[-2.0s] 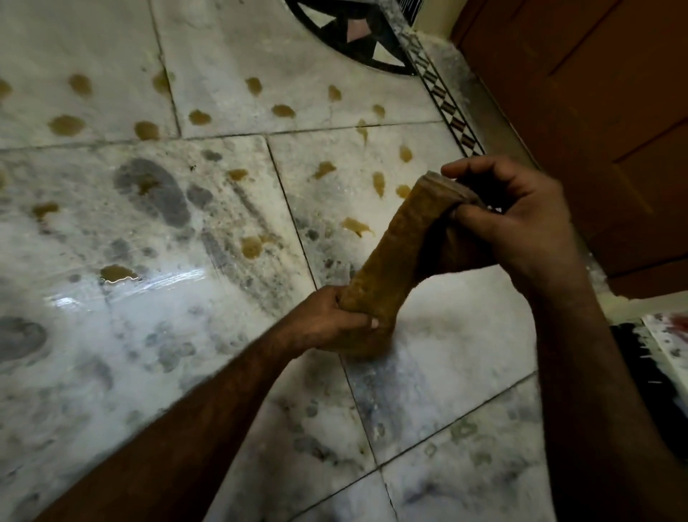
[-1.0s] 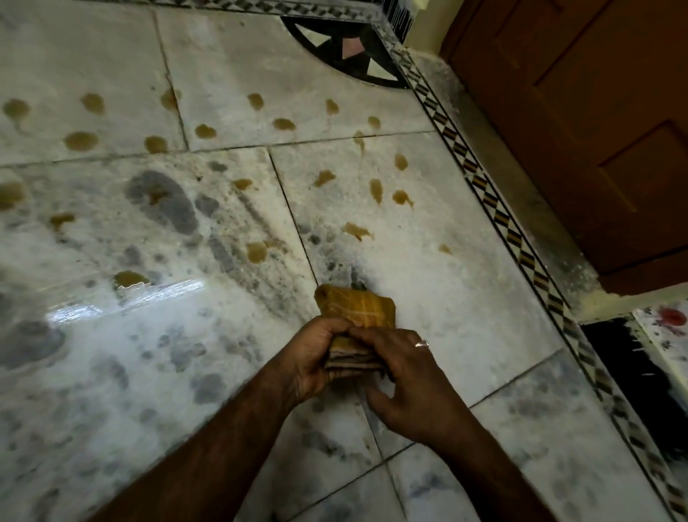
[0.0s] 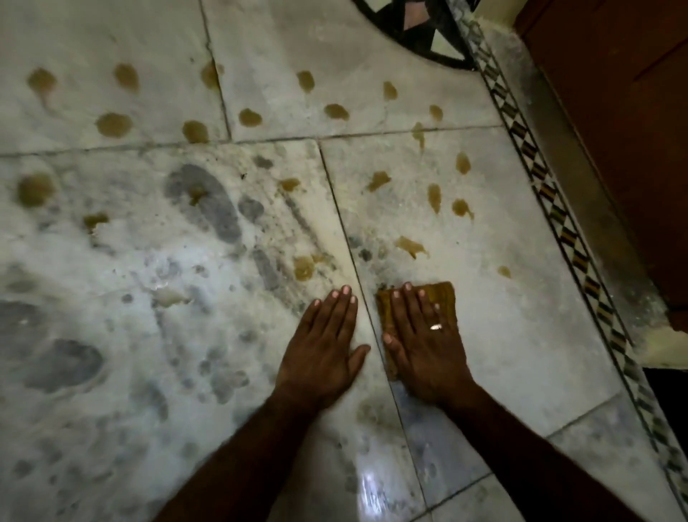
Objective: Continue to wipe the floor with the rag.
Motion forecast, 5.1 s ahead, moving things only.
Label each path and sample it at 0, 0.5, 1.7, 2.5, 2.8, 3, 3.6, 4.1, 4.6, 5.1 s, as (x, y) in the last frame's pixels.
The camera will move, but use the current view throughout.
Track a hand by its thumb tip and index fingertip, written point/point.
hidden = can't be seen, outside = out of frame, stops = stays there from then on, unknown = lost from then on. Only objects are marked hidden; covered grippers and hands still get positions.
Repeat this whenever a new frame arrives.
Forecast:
mustard-brown patterned rag: (417, 325) (419, 325) (428, 279) (424, 270) (485, 251) (494, 298) (453, 224) (413, 246) (460, 257) (381, 199)
left hand: (363, 343)/(349, 301) (366, 340)/(352, 292) (389, 303)/(364, 273) (391, 312)/(373, 275) (393, 309)/(373, 272) (396, 294)/(375, 259) (398, 291)/(375, 252) (380, 253)/(361, 224) (382, 265)/(366, 234) (350, 291)/(330, 256)
right hand: (390, 335)/(398, 297) (432, 361)/(418, 315) (405, 291)/(400, 253) (405, 278)/(395, 243) (467, 254)/(471, 225) (475, 299)/(483, 274) (433, 229)/(433, 197) (392, 256)/(384, 220) (442, 261)/(446, 231) (362, 207)/(351, 174)

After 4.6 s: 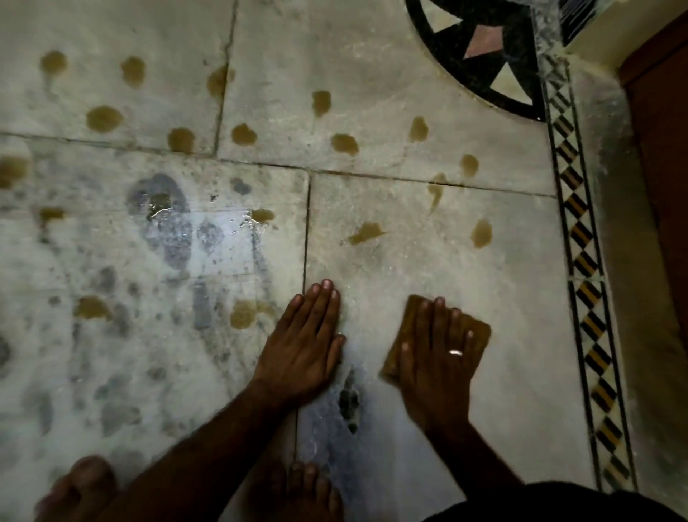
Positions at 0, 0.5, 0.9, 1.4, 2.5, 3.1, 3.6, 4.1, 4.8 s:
mustard-brown patterned rag: (436, 348) (363, 253) (312, 364) (341, 287) (157, 334) (177, 311) (122, 211) (25, 249) outside
left hand: (336, 332)/(329, 290) (289, 351)/(278, 306) (242, 360)/(212, 321) (179, 391)/(143, 347) (41, 354)/(2, 330) (37, 348)/outside outside outside outside
right hand: (412, 345)/(432, 310) (337, 257)/(337, 217) (283, 376)/(278, 329) (316, 294)/(322, 252) (136, 363)/(106, 317) (155, 338)/(147, 289) (99, 229)/(91, 186) (3, 277)/outside outside

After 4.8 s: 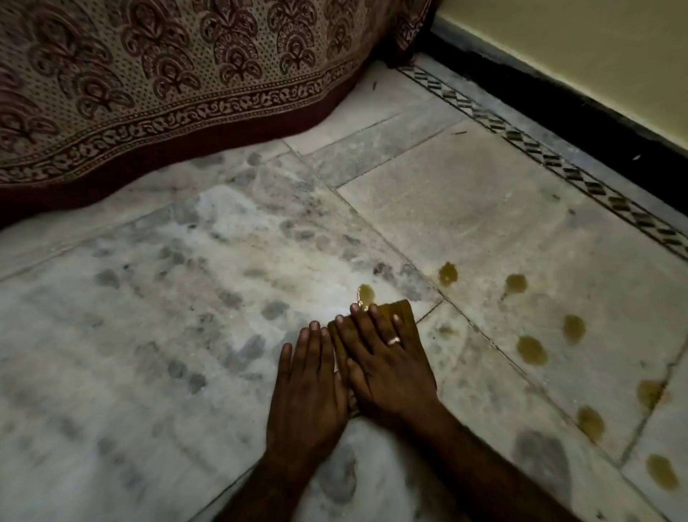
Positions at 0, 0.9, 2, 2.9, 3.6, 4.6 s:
mustard-brown patterned rag: (381, 355) (401, 354) (404, 364) (454, 389) (514, 488) outside
left hand: (334, 374)/(321, 337) (333, 374)/(315, 333) (332, 370)/(315, 332) (341, 376)/(328, 337) (445, 463)/(424, 407) outside
right hand: (352, 361)/(345, 321) (371, 361)/(369, 316) (376, 367)/(376, 322) (426, 387)/(429, 341) (482, 482)/(489, 425) outside

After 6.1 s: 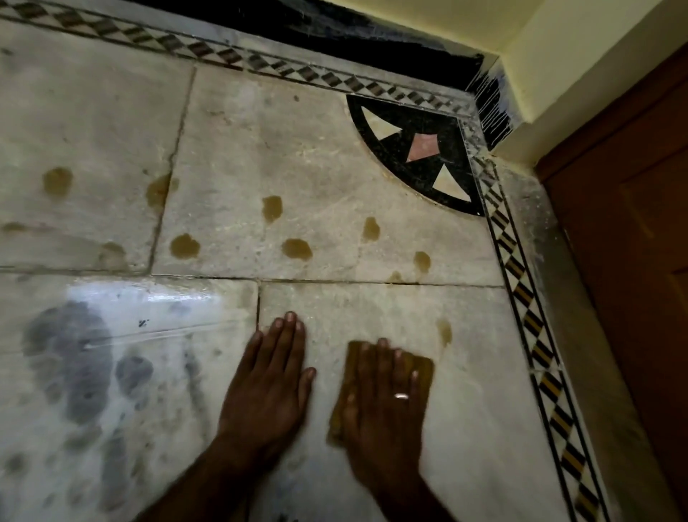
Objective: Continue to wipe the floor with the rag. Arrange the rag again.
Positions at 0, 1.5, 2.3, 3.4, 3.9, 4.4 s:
mustard-brown patterned rag: (382, 395) (439, 391) (390, 496) (343, 501) (271, 337) (232, 333)
left hand: (309, 367)/(297, 325) (309, 455)/(304, 396) (320, 461)/(311, 413) (285, 321)/(386, 336) unknown
right hand: (357, 394)/(371, 350) (416, 383)/(434, 344) outside/(355, 503) (326, 502)/(324, 460) (393, 161)/(371, 213) (347, 363)/(320, 312)

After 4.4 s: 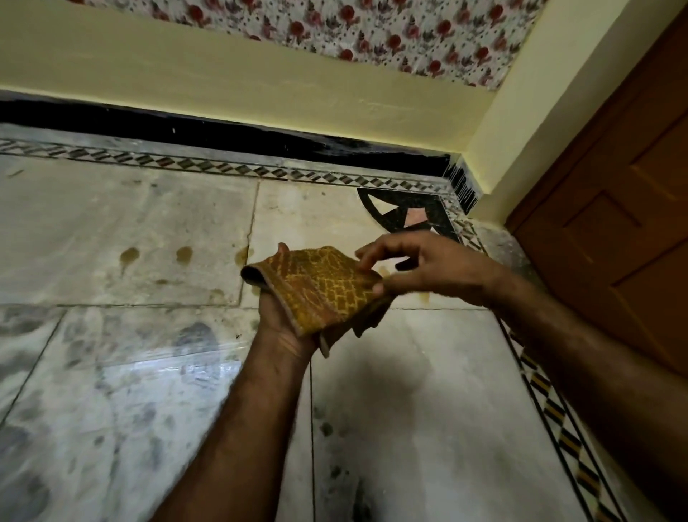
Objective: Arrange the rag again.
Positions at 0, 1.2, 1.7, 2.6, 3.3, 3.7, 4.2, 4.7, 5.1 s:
mustard-brown patterned rag: (320, 293) (373, 295) (357, 296) (376, 278) (421, 281) (391, 284) (358, 305) (409, 368) (410, 335)
left hand: (292, 250)/(344, 260) (282, 269)/(323, 279) (313, 269)/(280, 233) (320, 269)/(309, 274) (361, 322)/(391, 295) (356, 308)/(367, 269) (347, 296)/(362, 290) (384, 336)/(390, 338) (372, 323)/(361, 302)
right hand: (372, 290)/(359, 271) (423, 249)/(414, 251) (431, 283)/(418, 272) (443, 245)/(446, 246) (451, 219)/(445, 217) (432, 254)/(419, 246) (353, 350)/(355, 300) (416, 362)/(398, 342) (414, 377)/(401, 342)

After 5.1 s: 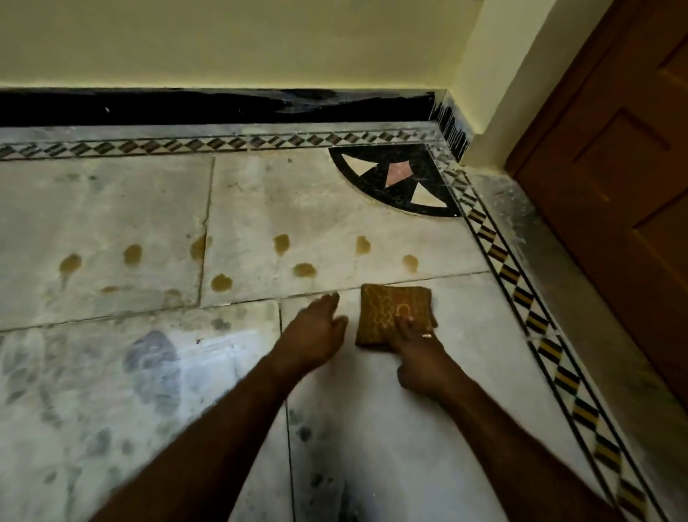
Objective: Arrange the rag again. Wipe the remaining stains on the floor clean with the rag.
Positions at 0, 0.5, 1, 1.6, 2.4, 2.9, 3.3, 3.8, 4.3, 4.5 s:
mustard-brown patterned rag: (394, 315) (395, 317) (392, 318) (375, 305) (379, 313) (438, 292) (417, 299) (421, 261) (355, 269) (387, 234)
left hand: (343, 312)/(332, 286) (350, 339)/(338, 307) (345, 339)/(331, 303) (341, 334)/(332, 312) (343, 338)/(332, 306) (344, 321)/(321, 298) (343, 320)/(320, 297) (342, 321)/(319, 296) (328, 319)/(305, 296) (328, 318)/(305, 294)
right hand: (401, 363)/(386, 323) (377, 323)/(385, 293) (374, 326)/(380, 298) (376, 327)/(363, 299) (366, 326)/(357, 295) (418, 283)/(424, 268) (395, 292)/(407, 280) (402, 261)/(409, 237) (333, 275)/(328, 247) (369, 232)/(375, 212)

